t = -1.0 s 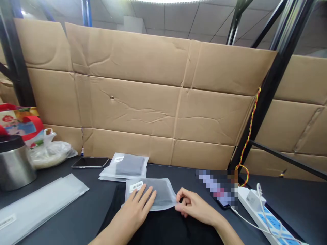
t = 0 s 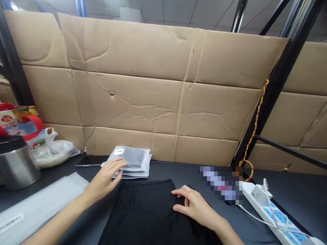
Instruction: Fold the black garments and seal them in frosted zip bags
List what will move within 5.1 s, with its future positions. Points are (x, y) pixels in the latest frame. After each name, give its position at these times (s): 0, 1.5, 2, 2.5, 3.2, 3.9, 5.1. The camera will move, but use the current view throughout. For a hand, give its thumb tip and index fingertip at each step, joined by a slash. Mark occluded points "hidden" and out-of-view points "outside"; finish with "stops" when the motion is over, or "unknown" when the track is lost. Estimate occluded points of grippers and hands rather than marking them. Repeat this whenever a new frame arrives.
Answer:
black garment: (148, 214) (154, 226) (155, 231) (155, 226) (167, 210) (175, 218) (179, 214)
left hand: (123, 173)/(128, 165) (107, 226)/(119, 211) unknown
right hand: (175, 208)/(172, 196) (184, 215)/(184, 215) outside (200, 206)/(195, 210) (201, 194)/(211, 208) (189, 185)/(193, 189) (190, 182)/(200, 196)

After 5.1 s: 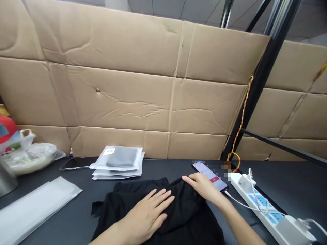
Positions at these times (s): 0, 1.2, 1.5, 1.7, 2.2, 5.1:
black garment: (171, 210) (154, 212) (143, 213) (138, 219) (137, 218) (149, 209)
left hand: (165, 216)/(177, 199) (170, 221)/(179, 206) (154, 235)/(165, 219) (115, 244)/(130, 211) outside/(112, 228) unknown
right hand: (182, 177)/(192, 190) (183, 186)/(180, 183) (153, 223)/(154, 195) (144, 243)/(155, 201) (169, 202)/(176, 204) (146, 222)/(141, 199)

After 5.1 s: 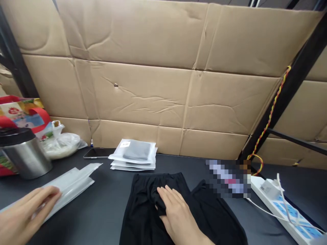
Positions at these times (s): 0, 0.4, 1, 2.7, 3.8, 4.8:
black garment: (165, 201) (195, 175) (168, 211) (164, 196) (165, 190) (164, 189)
frosted zip bag: hidden (148, 189) (145, 186) (161, 188) stops
right hand: (162, 213)/(156, 190) (207, 169)/(202, 179) (184, 225)/(160, 215) (166, 210)/(152, 204) (195, 206)/(180, 195) (194, 198)/(188, 203)

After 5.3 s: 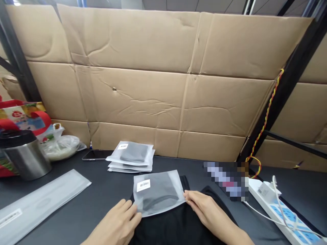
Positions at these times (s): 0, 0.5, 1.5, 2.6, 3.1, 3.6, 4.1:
black garment: (159, 194) (172, 175) (170, 165) stops
frosted zip bag: (158, 193) (171, 175) (170, 166) stops
black garment: (171, 226) (171, 226) (161, 214) (167, 223) (163, 223) (164, 217) (172, 205)
left hand: (135, 222)/(138, 224) (154, 187)/(170, 170) (133, 183)/(134, 180) (113, 232)/(129, 212) unknown
right hand: (189, 199)/(185, 205) (191, 192)/(191, 190) (183, 184)/(184, 186) (205, 192)/(206, 193) outside (210, 201)/(205, 207) (215, 188)/(224, 201)

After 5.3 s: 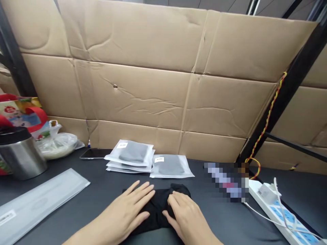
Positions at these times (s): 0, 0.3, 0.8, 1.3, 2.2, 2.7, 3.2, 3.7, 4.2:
black garment: (158, 208) (154, 209) (174, 209) (169, 209) (170, 210) (172, 208) (168, 214) (164, 222) (162, 216)
frosted zip bag: hidden hidden hidden hidden hidden (93, 215) (135, 210) (146, 203) (148, 200)
left hand: (148, 217)/(160, 195) (113, 234)/(129, 209) (148, 232)/(160, 213) (153, 234)/(164, 214) unknown
right hand: (168, 213)/(166, 207) (185, 190)/(186, 191) (198, 191)/(202, 190) (173, 208)/(164, 187) (164, 244)/(155, 202) (166, 227)/(157, 198) unknown

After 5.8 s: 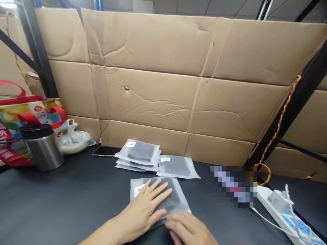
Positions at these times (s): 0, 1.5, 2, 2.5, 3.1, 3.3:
black garment: (161, 201) (147, 198) (156, 195) (162, 194) (173, 181) (189, 159)
frosted zip bag: (158, 200) (142, 199) (153, 197) (160, 195) (171, 182) (187, 159)
left hand: (163, 210)/(172, 195) (166, 217)/(169, 225) unknown
right hand: (176, 229)/(164, 222) (179, 222)/(173, 214) (188, 208)/(187, 219) (195, 215)/(186, 211) (194, 206)/(185, 197) (194, 206)/(185, 197)

